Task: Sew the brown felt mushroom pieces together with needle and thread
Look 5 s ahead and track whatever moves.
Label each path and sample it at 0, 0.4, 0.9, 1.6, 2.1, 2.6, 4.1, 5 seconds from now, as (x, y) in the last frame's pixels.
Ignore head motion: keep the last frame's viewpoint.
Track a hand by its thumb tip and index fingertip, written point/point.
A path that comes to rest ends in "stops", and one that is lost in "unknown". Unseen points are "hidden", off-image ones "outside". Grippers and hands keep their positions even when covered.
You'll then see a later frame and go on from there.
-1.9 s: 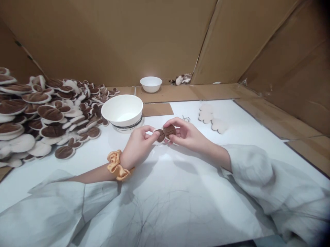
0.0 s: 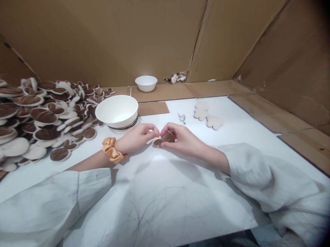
brown and white felt piece: (165, 139) (167, 132) (166, 127) (167, 131) (167, 126) (173, 111) (158, 134) (161, 134)
left hand: (159, 132)/(159, 140) (158, 137)/(161, 138) (157, 141)/(160, 138) (156, 132)/(159, 137) (156, 142)/(161, 141) (159, 154)/(173, 149) (159, 138)/(160, 138) (155, 138)/(155, 144)
right hand: (164, 145)/(162, 138) (163, 137)/(166, 130) (165, 127)/(165, 121) (165, 137)/(161, 135) (165, 127)/(167, 131) (172, 114)/(176, 105) (161, 139)/(160, 127) (162, 141)/(165, 128)

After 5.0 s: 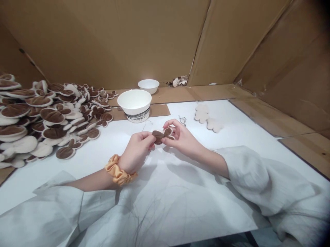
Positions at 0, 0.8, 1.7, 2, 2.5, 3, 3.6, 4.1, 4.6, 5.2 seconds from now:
brown and white felt piece: (162, 135) (162, 137) (161, 137) (162, 138) (158, 141) (159, 141) (159, 140) (158, 139) (159, 140) (161, 137)
left hand: (157, 139)/(156, 145) (159, 137)/(159, 132) (155, 133)/(158, 130) (160, 138)/(157, 135) (158, 144)/(157, 133) (159, 144)/(156, 132) (160, 144)/(156, 132) (161, 143)/(157, 133) (159, 140)/(153, 130) (152, 135)/(151, 126)
right hand: (163, 141)/(166, 129) (161, 143)/(163, 133) (165, 135)/(165, 126) (164, 135)/(163, 130) (162, 139)/(161, 134) (163, 143)/(161, 136) (160, 146)/(165, 140) (160, 142)/(163, 138) (161, 144)/(165, 139) (165, 140)/(169, 136)

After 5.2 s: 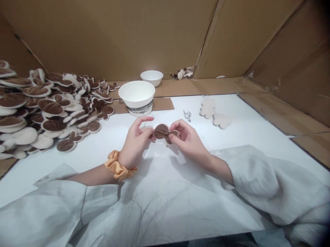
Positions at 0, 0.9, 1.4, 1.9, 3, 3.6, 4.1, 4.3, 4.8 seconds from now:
left hand: (155, 130)/(154, 120) (164, 139)/(162, 131) (163, 135)/(160, 135) (165, 141)/(158, 139) (162, 139)/(157, 140) (162, 137)/(159, 134) (164, 132)/(163, 141) (165, 134)/(163, 139) (165, 133)/(168, 145)
right hand: (168, 135)/(172, 131) (168, 137)/(168, 131) (169, 137)/(172, 136) (168, 137)/(168, 132) (164, 141)/(166, 132) (164, 135)/(165, 135) (164, 141)/(160, 140) (165, 141)/(163, 140) (166, 144)/(160, 143)

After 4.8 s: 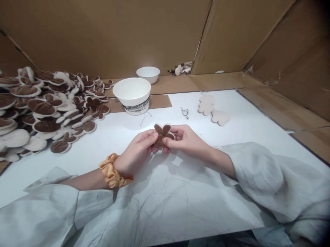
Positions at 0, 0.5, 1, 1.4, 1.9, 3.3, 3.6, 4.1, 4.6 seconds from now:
brown and white felt piece: (163, 135) (159, 128) (160, 133) (159, 131) (161, 138) (162, 133) (162, 135) (159, 134) (158, 135)
left hand: (161, 132)/(165, 144) (159, 131)/(155, 140) (159, 134)/(159, 128) (157, 132)/(154, 129) (158, 137)/(159, 132) (159, 137)/(160, 131) (159, 137)/(158, 135) (158, 136)/(153, 136) (160, 135)/(158, 139)
right hand: (163, 144)/(157, 142) (163, 134)/(170, 122) (165, 137)/(165, 130) (167, 132)/(171, 132) (164, 129)/(167, 137) (164, 136)/(170, 132) (164, 136)/(171, 136) (163, 134)/(167, 126) (160, 138)/(165, 136)

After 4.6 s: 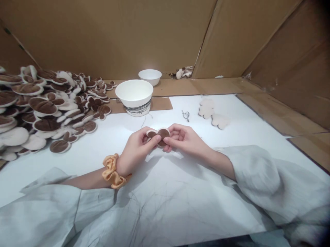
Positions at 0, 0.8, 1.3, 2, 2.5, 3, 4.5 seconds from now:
left hand: (162, 137)/(159, 141) (159, 133)/(155, 136) (162, 135)/(160, 141) (159, 133)/(158, 140) (160, 135)/(160, 136) (158, 132)/(157, 131) (153, 129)/(158, 127)
right hand: (162, 140)/(166, 138) (162, 143)/(162, 134) (159, 147)/(158, 147) (165, 143)/(165, 128) (167, 140)/(170, 136) (168, 139)/(170, 135) (169, 134)/(168, 131)

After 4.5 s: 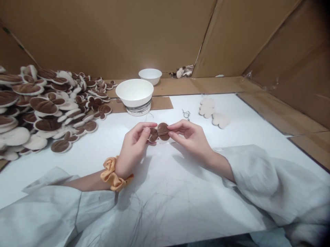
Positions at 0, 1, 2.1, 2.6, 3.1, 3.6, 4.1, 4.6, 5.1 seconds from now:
brown and white felt piece: (159, 132) (161, 138) (151, 120) (138, 122) (140, 122) (139, 129) (136, 136) (146, 117) (142, 124)
left hand: (153, 128)/(158, 126) (158, 144)/(161, 133) (141, 128)/(139, 136) (129, 131)/(130, 134) (128, 131)/(129, 136) (129, 131)/(132, 133) (132, 128)/(134, 132) (136, 136)/(138, 140) (130, 126)/(130, 129)
right hand: (169, 133)/(169, 130) (165, 143)/(165, 132) (149, 123)/(153, 116) (135, 125)/(140, 119) (137, 125)/(139, 116) (138, 133)/(135, 124) (139, 140)/(134, 136) (143, 120)/(148, 115) (142, 128)/(142, 121)

